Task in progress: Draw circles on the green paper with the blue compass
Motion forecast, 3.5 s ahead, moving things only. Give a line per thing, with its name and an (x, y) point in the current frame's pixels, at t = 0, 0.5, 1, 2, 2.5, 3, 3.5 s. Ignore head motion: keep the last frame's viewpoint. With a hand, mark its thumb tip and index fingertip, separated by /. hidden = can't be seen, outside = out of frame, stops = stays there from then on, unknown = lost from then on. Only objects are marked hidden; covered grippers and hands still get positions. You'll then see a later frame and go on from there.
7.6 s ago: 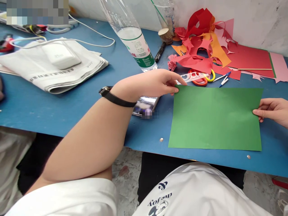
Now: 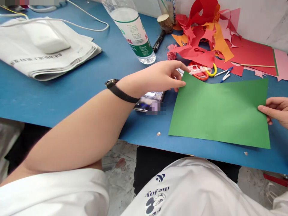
green paper sheet: (221, 112) (220, 117) (220, 117) (221, 116) (221, 114) (223, 116) (224, 115)
blue and white drawing compass: (225, 74) (225, 74) (225, 74) (225, 74) (225, 74) (229, 75) (244, 59)
left hand: (188, 85)/(190, 75) (182, 86)/(187, 84) (180, 86)/(186, 86) (181, 88)/(188, 86) (184, 91)/(187, 87) (185, 93)/(190, 89) (184, 91)/(191, 88)
right hand: (257, 108)/(265, 116) (249, 112)/(262, 120) (248, 113)/(260, 121) (246, 109)/(260, 115) (245, 82)/(244, 74) (228, 77)/(231, 69) (263, 50)/(256, 47)

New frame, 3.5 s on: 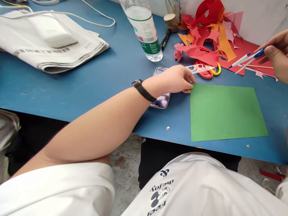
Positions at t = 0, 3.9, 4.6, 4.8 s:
green paper sheet: (226, 112) (212, 111) stops
blue and white drawing compass: (248, 59) (199, 105) (195, 109) (194, 109)
right hand: (263, 52)/(257, 49) (211, 101)/(211, 104) (207, 108)/(205, 105) (206, 104)/(204, 111)

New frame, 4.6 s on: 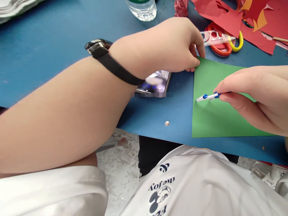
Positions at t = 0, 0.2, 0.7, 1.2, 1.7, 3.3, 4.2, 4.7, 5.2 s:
blue and white drawing compass: (212, 97) (211, 96) (215, 96) (218, 97) (217, 97) (218, 89) stops
clear plastic stencil ruler: (213, 38) (213, 38) (210, 42) (206, 46) (206, 47) (205, 41) stops
left hand: (194, 62)/(202, 60) (193, 61)/(202, 60) (189, 51)/(191, 49) (183, 66)/(172, 44) (182, 65)/(174, 34) (190, 94)/(192, 99) (191, 91)/(193, 94) (186, 92)/(192, 97) (187, 93)/(190, 96)
right hand: (226, 95)/(221, 91) (228, 89)/(221, 101) (226, 91)/(222, 97) (234, 89)/(228, 100) (229, 93)/(225, 97) (224, 88)/(218, 85) (225, 87)/(217, 84) (225, 87)/(213, 86) (226, 87)/(215, 87)

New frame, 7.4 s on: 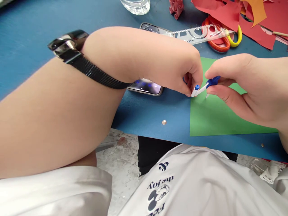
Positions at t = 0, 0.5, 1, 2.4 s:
green paper sheet: (235, 99) (235, 99) (235, 99) (241, 95)
blue and white drawing compass: (207, 86) (206, 86) (206, 86) (201, 81)
left hand: (186, 91)/(177, 91) (184, 90)/(175, 89) (181, 91)/(175, 91) (188, 65)/(194, 50)
right hand: (213, 82)/(207, 86) (213, 80)/(203, 84) (212, 81)/(213, 87) (213, 77)/(196, 74)

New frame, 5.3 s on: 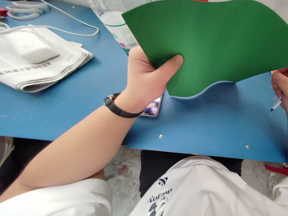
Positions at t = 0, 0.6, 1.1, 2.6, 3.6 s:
green paper sheet: (209, 45) (213, 54) (212, 56) (212, 58) (226, 99)
left hand: (179, 66)/(179, 57) (174, 74)/(170, 43) (176, 79)/(174, 44) (181, 75)/(181, 42) (185, 86)/(187, 75)
right hand: (260, 75)/(269, 72) (260, 75)/(263, 81) (262, 77)/(265, 84) unknown

